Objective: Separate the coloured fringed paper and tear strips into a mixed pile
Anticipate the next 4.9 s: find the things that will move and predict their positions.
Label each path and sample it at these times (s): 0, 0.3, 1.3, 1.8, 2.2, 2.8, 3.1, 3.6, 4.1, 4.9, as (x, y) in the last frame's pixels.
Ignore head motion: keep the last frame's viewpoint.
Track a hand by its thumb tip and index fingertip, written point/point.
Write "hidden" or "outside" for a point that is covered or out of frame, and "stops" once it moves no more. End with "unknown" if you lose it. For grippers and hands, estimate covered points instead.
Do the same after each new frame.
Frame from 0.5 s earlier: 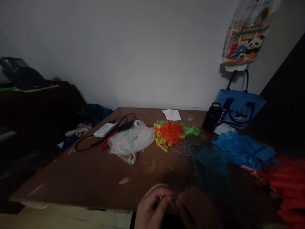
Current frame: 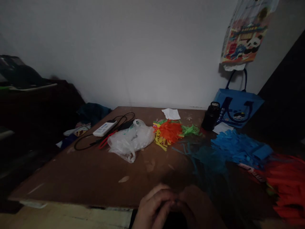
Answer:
rolled blue fringed paper: (175, 202) (176, 201) (177, 199) (175, 200) (176, 202) (176, 204) (174, 204) (174, 179) (170, 125) (170, 125)
blue fringed paper sheet: (208, 163) (208, 163) (208, 163) (208, 163) (208, 163) (208, 163) (208, 163) (208, 163) (205, 158) (185, 181)
left hand: (170, 201)/(177, 203) (170, 200)/(175, 200) (173, 197)/(177, 202) (171, 201)/(172, 207) (177, 198)/(172, 204) (176, 203)/(173, 208) (169, 203)/(169, 210) (165, 168)/(165, 173) (187, 159)/(191, 146) (173, 177)/(179, 170)
right hand: (182, 200)/(181, 207) (181, 202)/(179, 204) (183, 197)/(182, 205) (180, 200)/(178, 199) (185, 205)/(177, 205) (183, 204)/(181, 209) (178, 205)/(178, 208) (194, 190)/(192, 178) (216, 158)/(215, 160) (199, 182)/(193, 170)

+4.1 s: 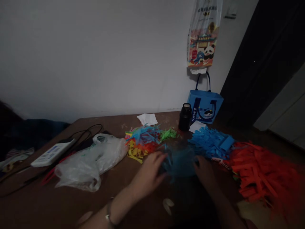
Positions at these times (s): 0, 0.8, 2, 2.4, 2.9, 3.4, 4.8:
blue fringed paper sheet: (182, 163) (161, 196) (165, 199) (165, 195) (163, 194) (165, 204) (162, 208)
left hand: (162, 170)/(166, 155) (146, 198)/(153, 186) (152, 204)/(154, 205) (153, 193)/(153, 186) (153, 199)/(154, 188) (154, 216)/(156, 220) (156, 215)/(157, 217)
right hand: (192, 160)/(192, 162) (172, 197)/(165, 185) (176, 194)/(172, 194) (177, 185)/(173, 181) (167, 200)/(167, 209) (175, 213)/(171, 217) (169, 208)/(167, 215)

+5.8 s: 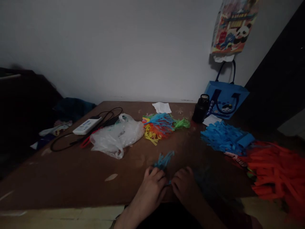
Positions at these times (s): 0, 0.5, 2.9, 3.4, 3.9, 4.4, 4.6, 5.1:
blue fringed paper sheet: (170, 183) (173, 184) hidden hidden hidden (163, 189) (162, 191) (167, 197)
left hand: (166, 187)/(168, 187) (162, 182)/(165, 185) unknown
right hand: (171, 180)/(172, 185) (189, 177)/(185, 183) (170, 158)/(168, 154) unknown

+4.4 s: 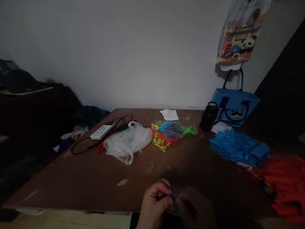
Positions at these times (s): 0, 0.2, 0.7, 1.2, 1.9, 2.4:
blue fringed paper sheet: (175, 197) (174, 199) (178, 205) (179, 207) (176, 204) (174, 202)
left hand: (172, 199)/(169, 196) (173, 203)/(169, 199) (181, 210)/(174, 211) (177, 204)/(179, 211) (173, 204)/(176, 206) (170, 198)/(171, 208)
right hand: (179, 200)/(178, 207) (180, 200)/(178, 209) (183, 206)/(182, 211) (184, 207)/(183, 213) (181, 205)/(180, 208) (180, 204)/(178, 207)

